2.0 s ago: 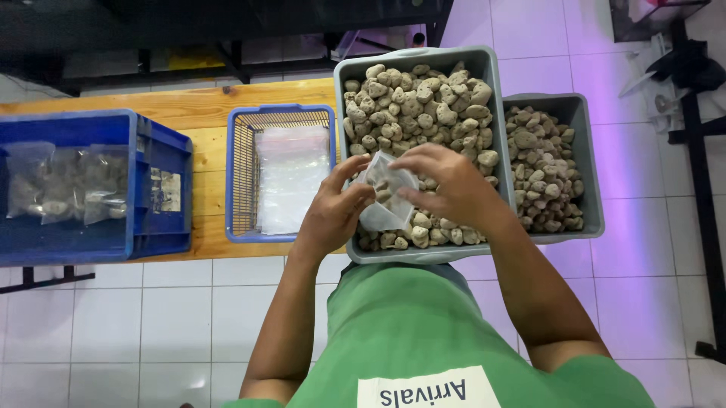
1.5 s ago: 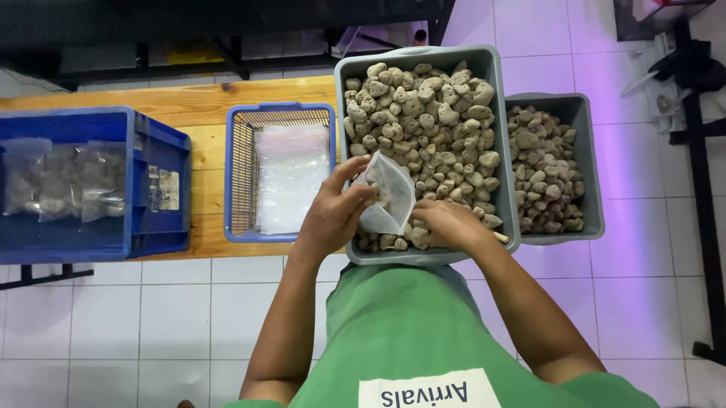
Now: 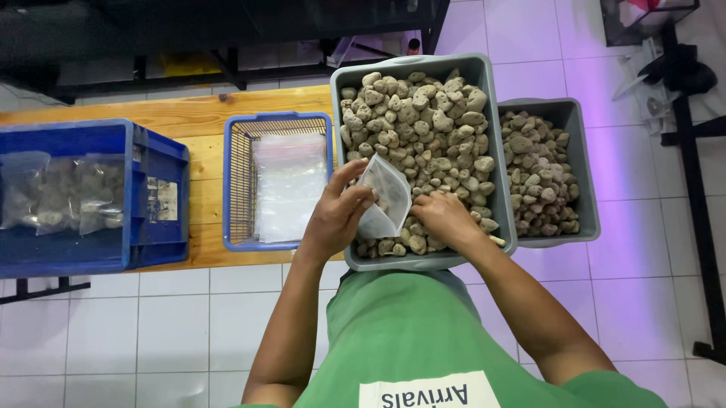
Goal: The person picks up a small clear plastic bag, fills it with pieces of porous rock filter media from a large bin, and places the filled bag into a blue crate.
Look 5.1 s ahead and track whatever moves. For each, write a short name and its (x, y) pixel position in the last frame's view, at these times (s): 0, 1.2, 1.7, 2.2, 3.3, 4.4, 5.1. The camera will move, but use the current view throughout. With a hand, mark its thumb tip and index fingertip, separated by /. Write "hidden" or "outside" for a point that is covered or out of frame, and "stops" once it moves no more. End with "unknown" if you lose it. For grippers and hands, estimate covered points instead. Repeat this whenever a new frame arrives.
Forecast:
right hand: (424, 226)/(416, 214) (396, 195)/(392, 178) (435, 196)/(435, 186) (443, 194)/(447, 184) (442, 231)/(433, 226) (391, 201)/(389, 173) (410, 247)/(413, 226)

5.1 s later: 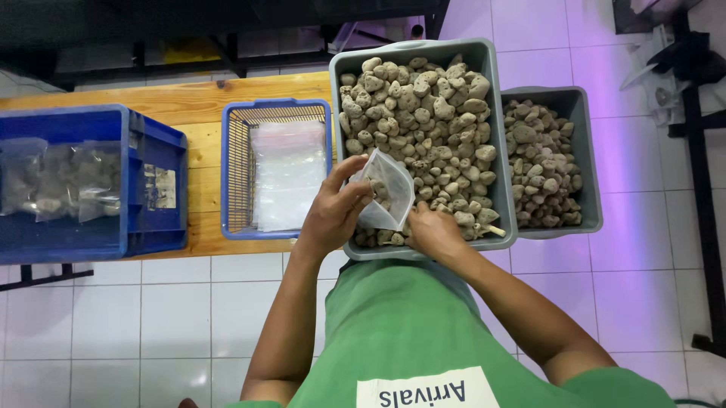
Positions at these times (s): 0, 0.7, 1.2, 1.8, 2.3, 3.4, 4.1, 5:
pale porous rock piece: hidden (428, 203) (400, 178) hidden hidden hidden hidden hidden
right hand: (410, 238)/(413, 217) (418, 213)/(425, 203) (399, 193)/(393, 170) (426, 189)/(424, 181) (436, 221)/(434, 208) (414, 234)/(412, 234) (421, 234)/(420, 235) (420, 177)/(418, 158)

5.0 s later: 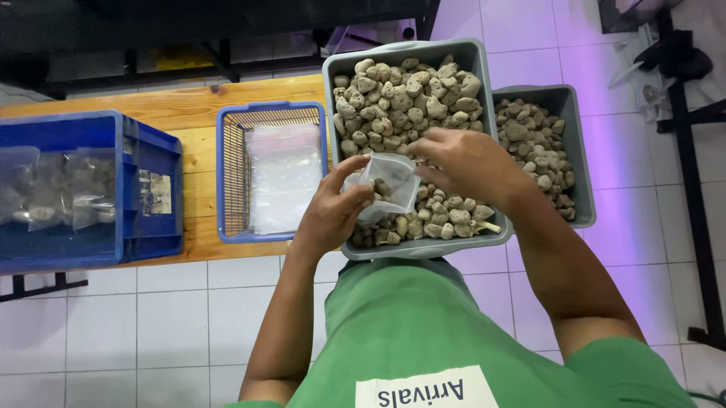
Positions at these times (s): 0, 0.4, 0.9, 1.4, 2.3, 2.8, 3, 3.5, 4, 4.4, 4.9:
pale porous rock piece: hidden hidden hidden hidden hidden (441, 144) (383, 172) hidden hidden hidden hidden
pale porous rock piece: hidden hidden hidden hidden hidden hidden hidden (456, 216) (450, 167) hidden hidden
right hand: (414, 174)/(412, 154) (454, 204)/(446, 189) (441, 170)/(441, 156) (417, 147)/(414, 142) (435, 189)/(439, 180) (439, 151)/(445, 138) (391, 174)/(390, 160) (462, 219)/(451, 201) (448, 179)/(451, 154) (416, 165)/(414, 151) (435, 215)/(424, 208)

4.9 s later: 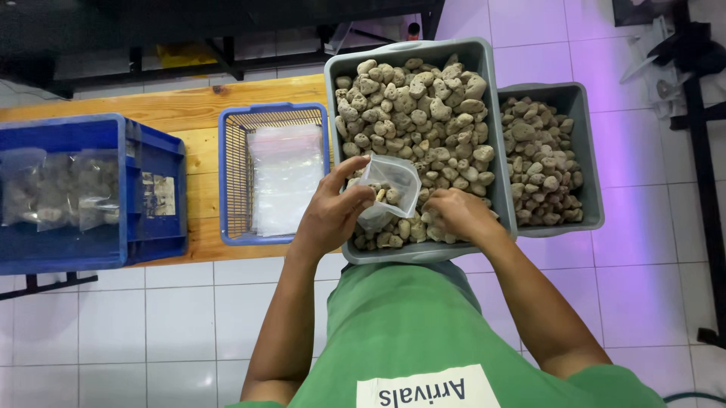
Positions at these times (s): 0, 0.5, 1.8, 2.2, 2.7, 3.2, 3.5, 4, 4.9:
small clear zip bag: (388, 190) (386, 191) (379, 200) (372, 201) (376, 202) (374, 201) (373, 202) (372, 207) (396, 202)
left hand: (371, 199)/(371, 198) (369, 200)/(369, 201) (356, 181)/(376, 170) (345, 188)/(366, 173) (345, 191)/(367, 177) (346, 189)/(366, 175) (347, 187)/(366, 174) (340, 189)/(360, 178) (357, 204)/(362, 198)
right hand: (439, 218)/(427, 210) (435, 219)/(436, 209) (391, 194)/(384, 177) (413, 170)/(414, 151) (421, 201)/(427, 191) (413, 188)/(418, 164) (412, 184)/(415, 166) (383, 257)/(381, 216) (441, 192)/(437, 182)

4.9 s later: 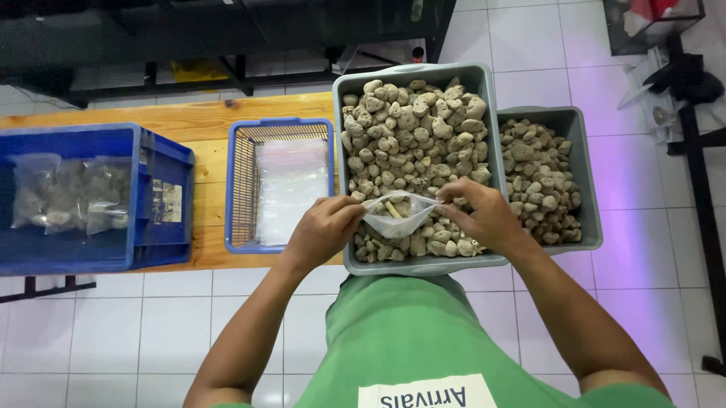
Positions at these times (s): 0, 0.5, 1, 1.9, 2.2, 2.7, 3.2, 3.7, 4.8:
small clear zip bag: (398, 214) (397, 213) (384, 219) (395, 218) (401, 216) (400, 214) (391, 191) (403, 206) (408, 213)
left hand: (360, 216)/(365, 210) (355, 212)/(361, 206) (358, 217)/(354, 210) (360, 217)/(351, 218) (365, 217)/(353, 220) (417, 245)/(403, 187) (399, 229)/(386, 182) (408, 230)/(382, 187) (416, 196)/(408, 189)
right hand: (442, 206)/(438, 197) (439, 201)/(448, 181) (386, 219)/(388, 199) (418, 206)/(428, 208) (433, 197)/(435, 201) (433, 196)/(432, 177) (412, 221)/(408, 180) (407, 230)/(401, 196) (395, 240)/(395, 204)

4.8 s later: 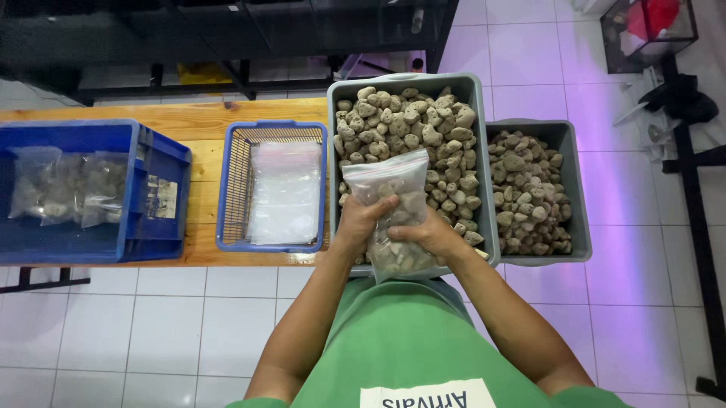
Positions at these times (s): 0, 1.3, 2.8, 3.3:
small clear zip bag: (392, 214) (349, 223) (82, 239) outside
left hand: (401, 198)/(394, 191) (350, 207)/(343, 199) (85, 222)/(84, 212) (4, 232)/(6, 217)
right hand: (378, 240)/(380, 206) (347, 243)/(346, 216) (58, 264)/(79, 235) outside

